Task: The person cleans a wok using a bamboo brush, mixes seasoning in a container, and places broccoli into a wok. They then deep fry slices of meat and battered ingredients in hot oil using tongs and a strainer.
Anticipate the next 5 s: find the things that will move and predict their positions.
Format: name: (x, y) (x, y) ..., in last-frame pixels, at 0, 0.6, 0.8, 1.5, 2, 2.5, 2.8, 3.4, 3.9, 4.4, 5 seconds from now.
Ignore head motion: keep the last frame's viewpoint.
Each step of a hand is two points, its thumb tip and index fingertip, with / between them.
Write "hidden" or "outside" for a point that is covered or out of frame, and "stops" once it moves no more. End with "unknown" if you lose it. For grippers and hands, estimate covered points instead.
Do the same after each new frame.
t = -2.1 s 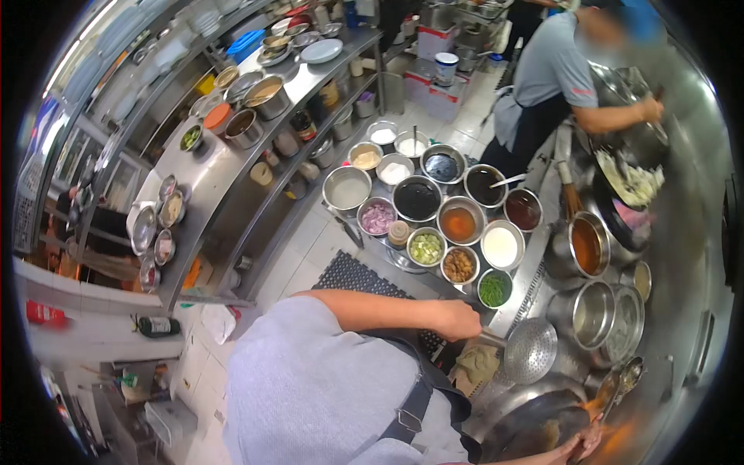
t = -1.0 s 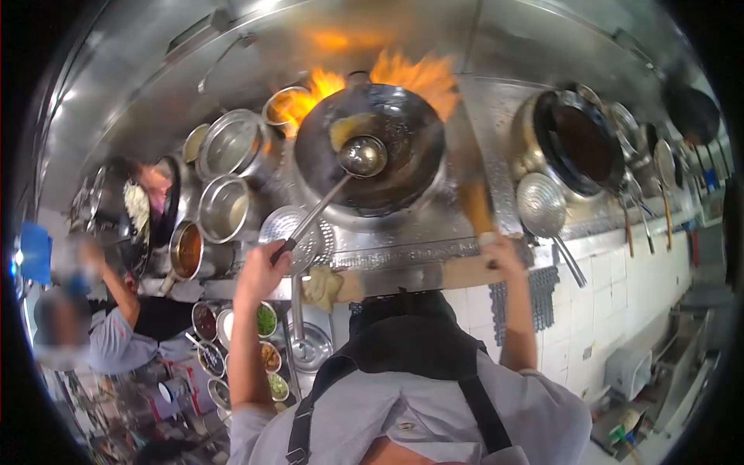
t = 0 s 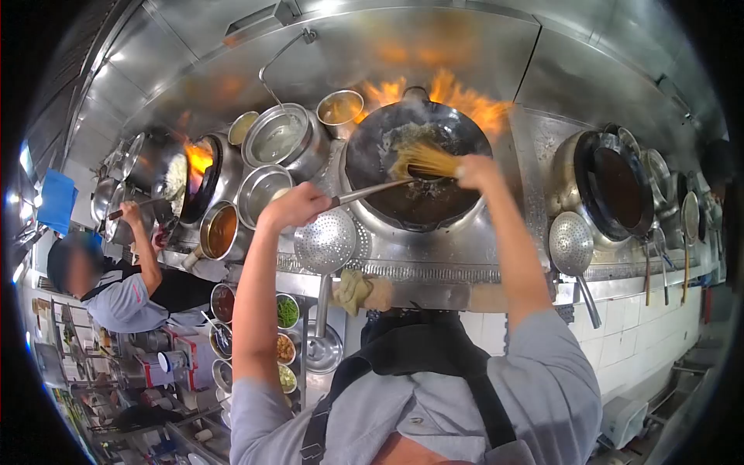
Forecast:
long steel ladle: (381, 187) (352, 184) (353, 190) (476, 249) (487, 248) (500, 251) stops
bamboo wok brush: (430, 163) (436, 164) (435, 157) (473, 156) (419, 209) (404, 159) (428, 191) (455, 139) (424, 133) (415, 137) (500, 108)
left hand: (326, 205)/(323, 208) (288, 233)/(292, 215) (293, 245)/(297, 225) (444, 303)/(446, 277) (480, 315)/(482, 302) (365, 354)/(363, 351) (366, 351)/(368, 347) (437, 241)/(436, 230) (423, 230)/(418, 231) (426, 228)/(421, 225) (488, 342)/(494, 328)
right hand: (463, 188)/(457, 176) (467, 195)/(462, 171) (461, 197)/(461, 174) (512, 204)/(507, 169) (458, 222)/(439, 197) (426, 180)/(421, 169) (455, 194)/(447, 182) (472, 169)/(470, 160) (442, 160)/(440, 144) (437, 164)/(434, 151) (530, 147)/(525, 127)

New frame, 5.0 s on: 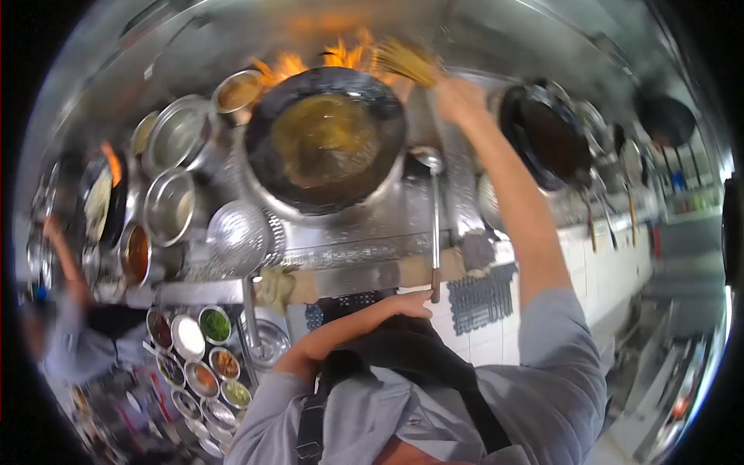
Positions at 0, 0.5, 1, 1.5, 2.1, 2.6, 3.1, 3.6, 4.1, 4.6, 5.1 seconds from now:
black wok: (325, 139) (339, 141) (300, 159) (291, 174) (291, 190) (327, 143) (317, 139) (308, 141) stops
long steel ladle: (435, 209) (435, 209) (435, 209) (435, 209) (435, 209) (444, 207) (351, 146) (173, 163) (221, 160) (226, 148) (163, 170)
bamboo wok brush: (409, 65) (443, 188) (426, 260) (322, 235) (425, 203) (418, 231) stops
left hand: (431, 317)/(434, 300) (294, 204)/(307, 207) (221, 192)/(215, 208) (265, 236)/(263, 253) (243, 246)/(249, 267) (298, 205)/(311, 215) (309, 209)/(318, 209) (244, 335)/(249, 330) (264, 325)/(266, 319) (242, 350)/(242, 345) (226, 361)/(231, 356)
right hand: (447, 104)/(440, 82) (449, 243)/(466, 212) (440, 304)/(450, 277) (364, 266)/(360, 226) (425, 241)/(433, 216) (449, 271)/(457, 250) (388, 248)/(384, 238) (192, 168)/(195, 172) (283, 163)/(259, 174) (286, 192)/(279, 180) (184, 164)/(184, 171)

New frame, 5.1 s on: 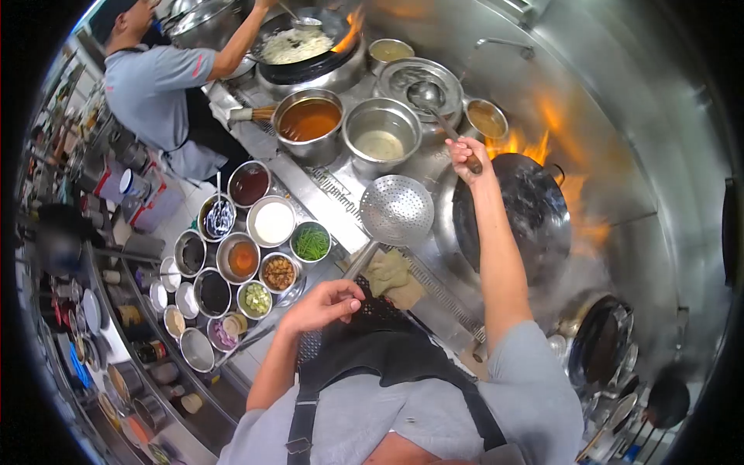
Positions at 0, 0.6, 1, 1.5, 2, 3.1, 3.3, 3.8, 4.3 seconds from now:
long steel ladle: (444, 121) (581, 261) (574, 238) (456, 111) (547, 134) (593, 367) (580, 350) (505, 379) hidden
left hand: (362, 304)/(364, 302) (500, 285)/(500, 282) (506, 292)/(513, 286) (351, 301)/(352, 290) (434, 304)/(441, 294) (503, 285)/(503, 280) (471, 322)/(478, 312) (320, 390)/(318, 382) (230, 424)/(225, 415)
right hand: (460, 139)/(453, 142) (550, 283)/(545, 275) (533, 286)/(536, 275) (452, 131)/(454, 137) (562, 147)/(533, 137) (565, 388)/(563, 375) (540, 385)/(542, 373) (480, 377)/(492, 366) (343, 369)/(343, 356)

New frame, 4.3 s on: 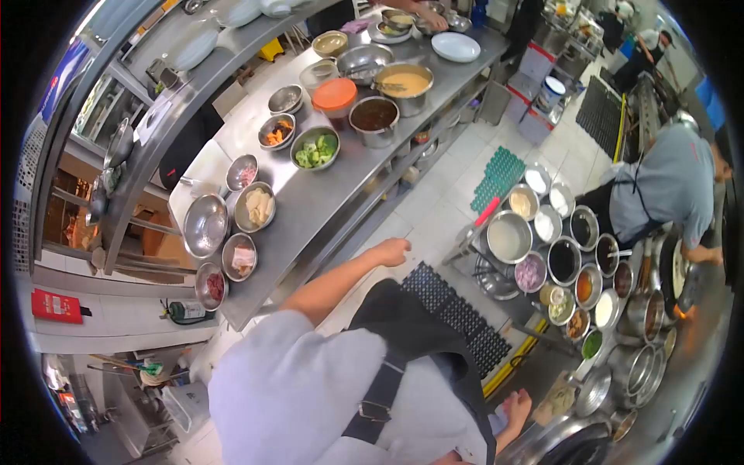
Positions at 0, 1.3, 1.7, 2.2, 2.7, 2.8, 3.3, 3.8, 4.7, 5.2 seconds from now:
small white seasoning jar: hidden hidden outside (293, 132) (301, 158) (301, 160) (296, 167) (297, 165) (291, 154) (239, 27)
metal seasoning spoon: hidden hidden hidden (286, 132) (291, 143) (292, 139) (286, 147) (297, 150) (290, 127) outside
left hand: (401, 258)/(409, 251) (313, 181)/(312, 169) (302, 171)/(298, 155) (307, 150)/(294, 125) (307, 172)/(295, 142) (305, 176)/(292, 145) (302, 183)/(288, 154) (302, 180)/(289, 153) (297, 166)/(282, 144) (246, 30)/(234, 16)
right hand: (513, 396)/(517, 390) outside outside (296, 130)/(301, 120) (291, 144)/(291, 141) (291, 138)/(293, 138) (293, 148)/(294, 144) (305, 141)/(307, 146) (302, 115)/(303, 116) (330, 139)/(333, 125)

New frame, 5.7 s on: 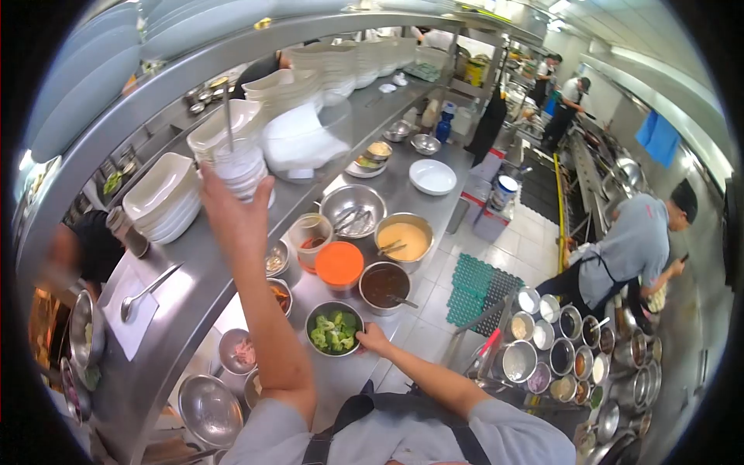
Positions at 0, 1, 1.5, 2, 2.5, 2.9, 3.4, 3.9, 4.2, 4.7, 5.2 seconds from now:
long steel ladle: hidden outside outside outside outside (647, 431) (652, 407) hidden hidden outside outside
small steel vegetable bowl: (335, 329) (564, 464) (635, 462) hidden (645, 446) (618, 428) (621, 418) (647, 448) (639, 460) (647, 432) (626, 416)
broccoli florets: (334, 331) (553, 462) (621, 461) outside stops
left hand: (260, 181)/(210, 168) (559, 455)/(560, 455) (628, 452)/(628, 452) (632, 462)/(633, 462) (637, 439)/(636, 440) (613, 422)/(612, 422) (616, 414)/(615, 414) (638, 446)/(638, 445) (634, 453)/(633, 453) (638, 428)/(638, 428) (620, 414)/(619, 415)
right hand: (358, 335)/(357, 335) outside outside outside outside (638, 448)/(638, 447) (655, 415)/(654, 412) unknown

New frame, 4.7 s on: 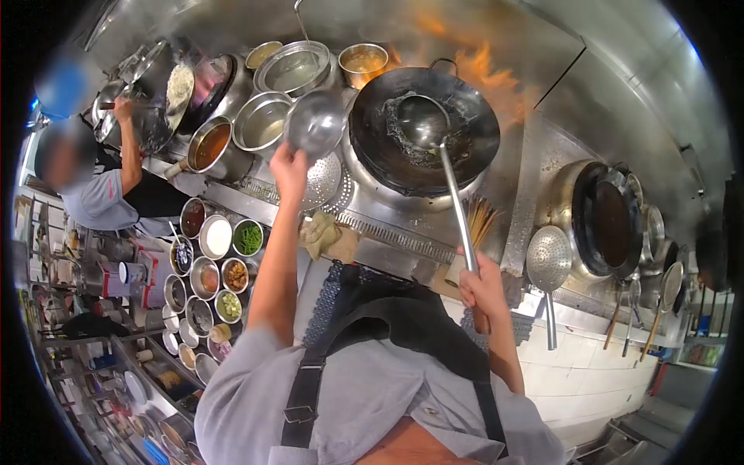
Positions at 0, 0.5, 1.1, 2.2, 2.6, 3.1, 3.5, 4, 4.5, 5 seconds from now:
long steel ladle: (448, 177) (380, 189) (403, 190) hidden hidden hidden hidden (475, 276) stops
small steel vegetable bowl: (314, 126) (267, 192) (275, 223) outside outside outside outside outside hidden hidden
steel bowl of red meat slices: hidden hidden hidden outside outside outside outside (398, 453) (485, 417) (545, 394)
left hand: (300, 152)/(301, 150) (257, 218)/(257, 222) (266, 253)/(267, 257) outside outside outside outside (394, 461)/(392, 457) (476, 433)/(474, 428) (533, 410)/(532, 407)
right hand: (464, 274)/(460, 253) (408, 266)/(400, 249) (421, 281)/(416, 260) (353, 364)/(353, 355) (369, 379)/(371, 373) (411, 369)/(412, 368) (457, 389)/(457, 392) (507, 417)/(508, 415) (622, 339)/(625, 335) (633, 322)/(635, 320)

